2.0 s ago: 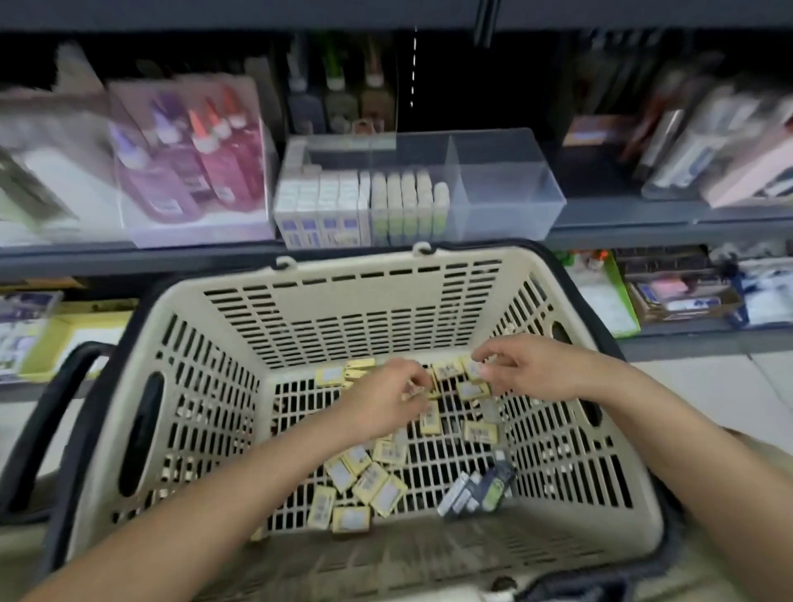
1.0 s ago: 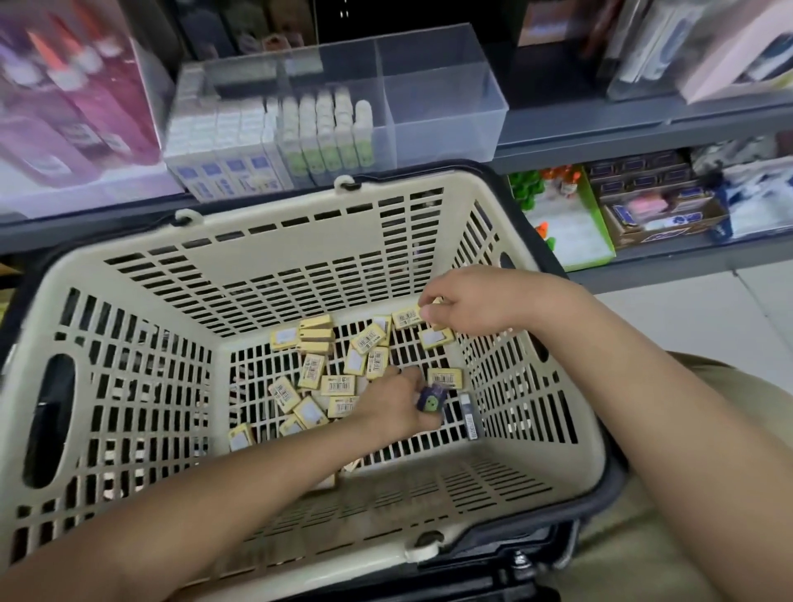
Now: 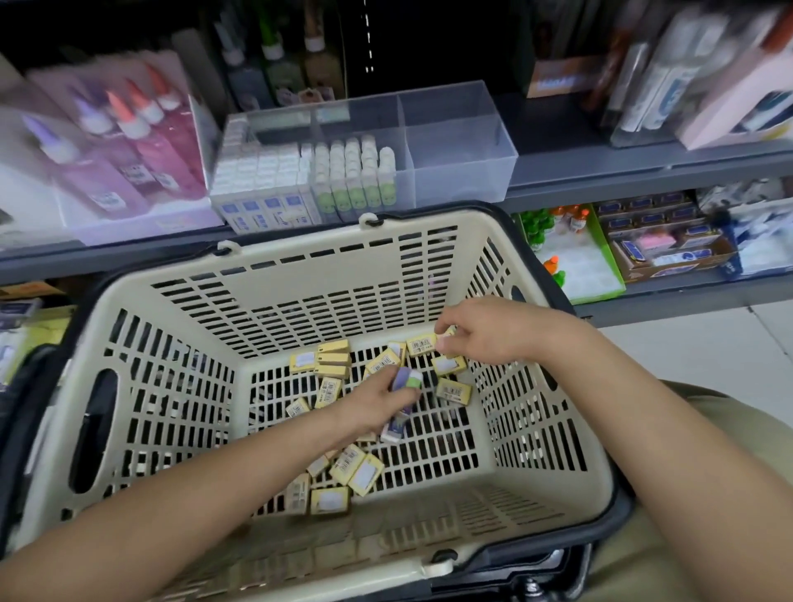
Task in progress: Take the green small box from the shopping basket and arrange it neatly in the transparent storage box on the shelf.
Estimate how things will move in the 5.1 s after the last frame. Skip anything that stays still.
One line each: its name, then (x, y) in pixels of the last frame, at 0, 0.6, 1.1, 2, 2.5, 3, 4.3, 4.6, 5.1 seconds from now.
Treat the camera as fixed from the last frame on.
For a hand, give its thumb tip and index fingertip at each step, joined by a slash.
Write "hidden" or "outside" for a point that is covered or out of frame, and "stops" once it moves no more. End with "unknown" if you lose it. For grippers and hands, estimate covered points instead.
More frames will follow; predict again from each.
white and blue small box: (397, 409) (362, 320) (366, 283) (316, 229) (259, 136) (262, 152) (243, 135) stops
green and navy small box: (397, 377) (330, 307) (332, 274) (262, 266) (163, 229) (136, 215) (376, 116) (372, 139) hidden
green and navy small box: hidden (341, 319) (344, 287) (270, 279) (177, 240) (147, 224) (286, 185) (289, 179) (314, 148)
green and navy small box: hidden hidden hidden hidden hidden hidden (264, 170) (266, 173) (285, 146)
green and navy small box: hidden (326, 318) (326, 248) (260, 235) (156, 205) (130, 199) (259, 185) (264, 181) (280, 160)
left hand: (421, 389)/(417, 384) (366, 278)/(381, 289) (380, 261)/(375, 240) (322, 240)/(330, 242) (242, 222)/(230, 213) (214, 210)/(212, 206) (319, 189)/(320, 196) (326, 199)/(326, 196) (346, 168)/(341, 170)
right hand: (430, 342)/(431, 330) (363, 358)/(361, 287) (372, 264)/(363, 254) (346, 204)/(339, 211) (290, 111)/(284, 108) (262, 135)/(268, 151) (390, 111)/(392, 106) (379, 144)/(378, 145) (353, 157)/(336, 140)

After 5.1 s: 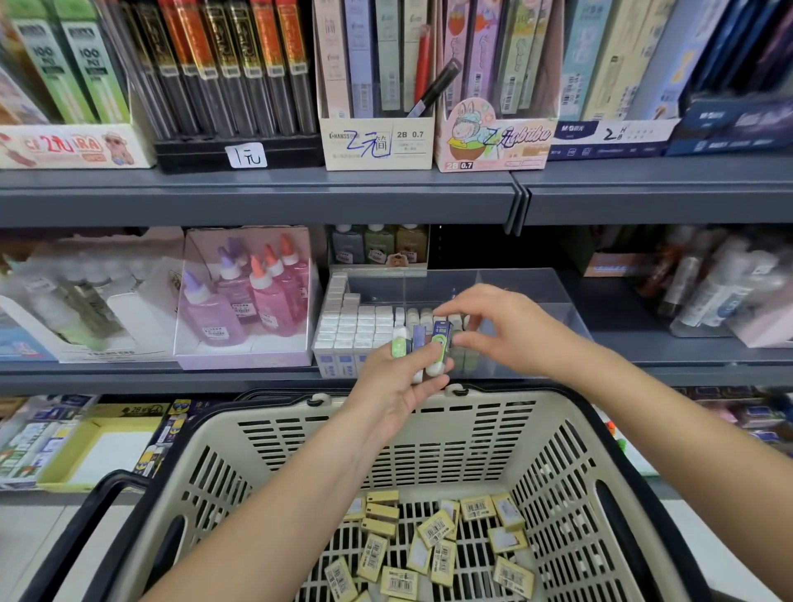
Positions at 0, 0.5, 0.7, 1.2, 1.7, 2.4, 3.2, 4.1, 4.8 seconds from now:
green and navy small box: (439, 346) (496, 293) (479, 300) (482, 294) (466, 307) hidden hidden hidden hidden
green and navy small box: (419, 348) (421, 344) (412, 347) (401, 350) (397, 348) (444, 360) (500, 321) hidden hidden
green and navy small box: (399, 344) (404, 342) (395, 346) (383, 350) (382, 354) (414, 356) (412, 348) (478, 332) (476, 331)
left hand: (443, 344)/(437, 344) (446, 337)/(448, 340) (437, 342)/(440, 344) (425, 345)/(427, 347) (419, 345)/(417, 351) (455, 359)/(456, 370) (438, 339)/(439, 355) (472, 333)/(470, 328) (490, 360)/(468, 302)
right hand: (451, 336)/(436, 318) (485, 298)/(486, 284) (473, 303)/(471, 292) (479, 289)/(476, 288) (464, 306)/(463, 304) (447, 392)/(438, 335) (494, 329)/(505, 322) (481, 326)/(468, 316) (475, 330)/(479, 336)

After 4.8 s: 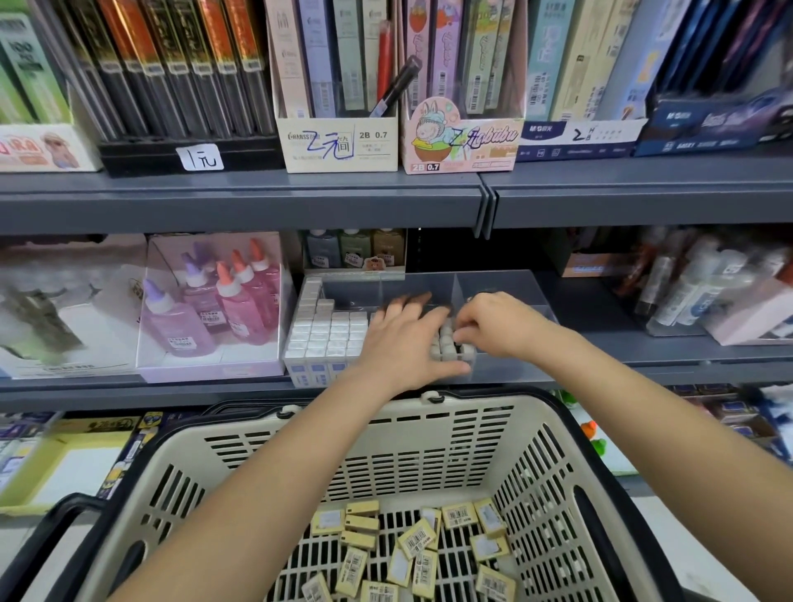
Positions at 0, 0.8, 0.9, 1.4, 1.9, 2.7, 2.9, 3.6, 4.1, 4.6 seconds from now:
left hand: (467, 366)/(445, 306) (452, 368)/(425, 310) (452, 367)/(424, 310) (450, 368)/(425, 311) (426, 369)/(404, 319) (404, 373)/(377, 322) (403, 371)/(376, 323) (401, 368)/(377, 320) (411, 358)/(390, 313) (424, 366)/(405, 320)
right hand: (452, 335)/(457, 340) (453, 308)/(444, 310) (451, 307)/(441, 309) (451, 312)/(440, 312) (443, 307)/(443, 305) (431, 301)/(440, 326) (427, 298)/(440, 319) (442, 300)/(453, 328) (453, 327)/(454, 324) (465, 383)/(460, 338)

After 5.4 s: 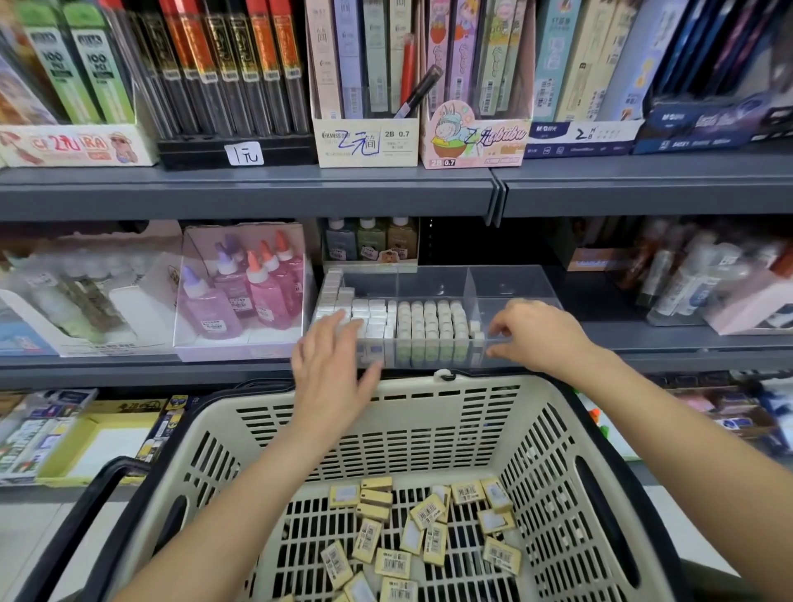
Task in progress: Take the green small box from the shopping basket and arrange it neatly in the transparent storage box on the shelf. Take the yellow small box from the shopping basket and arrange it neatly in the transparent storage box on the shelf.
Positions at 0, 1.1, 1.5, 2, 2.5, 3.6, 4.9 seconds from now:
yellow small box: hidden hidden hidden (389, 569) (392, 561) (510, 309) (494, 350)
yellow small box: hidden hidden hidden (394, 599) (395, 590) (426, 414) (512, 306)
yellow small box: hidden outside (371, 590) (348, 521) (347, 543) (424, 422) (450, 361)
yellow small box: hidden outside outside (347, 552) (329, 569) (421, 435) (449, 388)
left hand: (372, 358)/(353, 320) (343, 536)/(341, 496) (366, 559)/(352, 525) (346, 523)/(355, 522) (345, 525)/(349, 534) (428, 387)/(440, 402) (452, 363)/(459, 362)
right hand: (482, 346)/(489, 332) outside outside/(370, 570) (380, 563)/(388, 548) outside/(400, 542) (517, 309)/(516, 300) (517, 306)/(522, 296)

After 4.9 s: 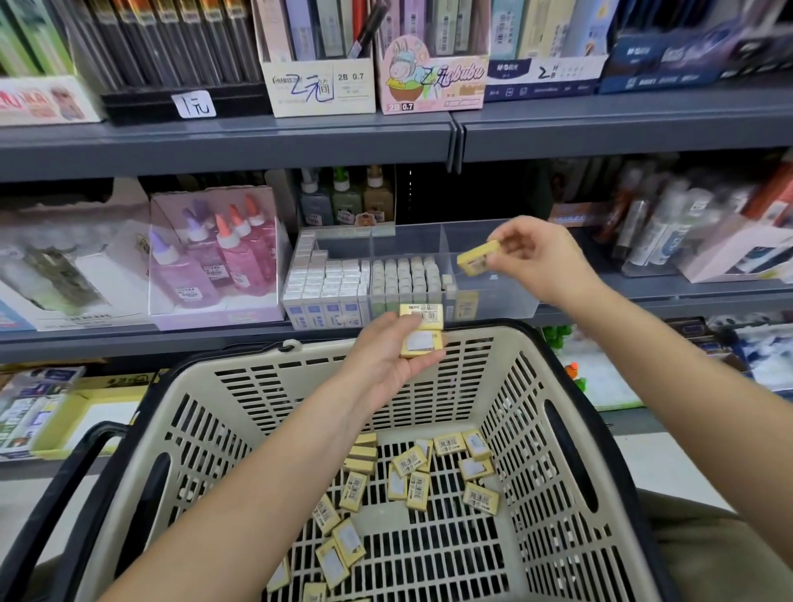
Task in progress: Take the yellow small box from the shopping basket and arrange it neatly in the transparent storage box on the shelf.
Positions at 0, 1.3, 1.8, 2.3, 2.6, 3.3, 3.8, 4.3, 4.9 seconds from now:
yellow small box: (480, 257) hidden hidden (466, 287) stops
yellow small box: (421, 315) (440, 294) (460, 293) (473, 261) (464, 275) hidden hidden (464, 279) (464, 279)
yellow small box: (421, 341) (419, 322) (431, 334) (423, 310) (403, 300) (452, 301) (447, 297) (471, 246) (462, 272)
left hand: (423, 316)/(431, 316) (435, 296)/(432, 289) (447, 301)/(450, 293) (427, 312)/(421, 294) (405, 305)/(401, 277) (446, 293)/(439, 284) (443, 278)/(451, 286) (423, 274)/(419, 265) (410, 345)/(393, 314)
right hand: (486, 258)/(490, 247) (466, 273)/(452, 278) (472, 288)/(464, 282) (478, 252)/(474, 250) (469, 268)/(460, 271) (461, 266)/(450, 269) (459, 291)/(447, 278) (480, 244)/(479, 236) (480, 252)/(466, 250)

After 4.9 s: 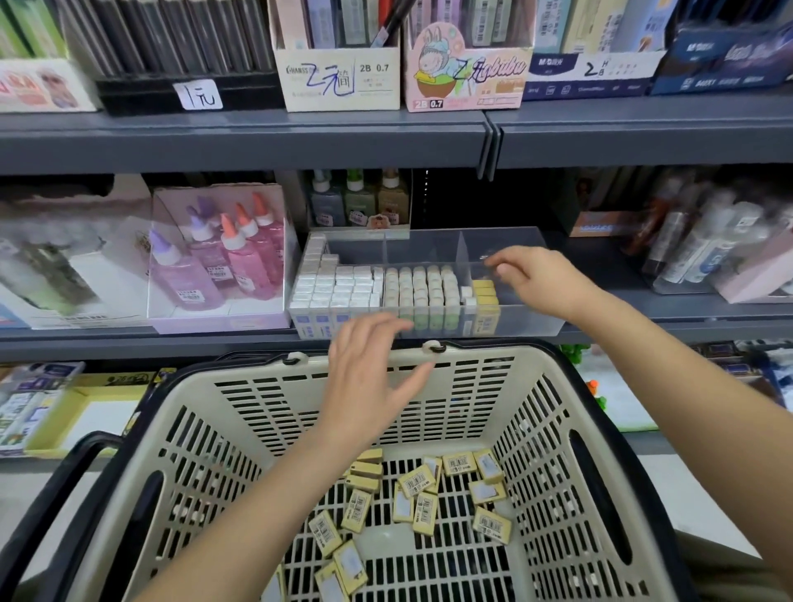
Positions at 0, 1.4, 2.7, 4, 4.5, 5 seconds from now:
yellow small box: hidden hidden (375, 477) (484, 270) (482, 278) (488, 279)
yellow small box: hidden hidden (374, 498) (435, 367) (441, 344) (474, 334)
yellow small box: hidden hidden (318, 484) (403, 397) (414, 375) (439, 367)
yellow small box: hidden hidden (338, 476) (437, 394) (446, 370) (470, 363)
left hand: (426, 365)/(408, 329) (462, 551)/(469, 491) (348, 445)/(360, 468) (438, 365)/(439, 356) (446, 338)/(443, 337) (463, 316)/(474, 331)
right hand: (504, 263)/(487, 260) (484, 418)/(475, 421) (368, 524)/(371, 467) (488, 271)/(484, 263) (493, 270)/(489, 273) (473, 338)/(478, 322)

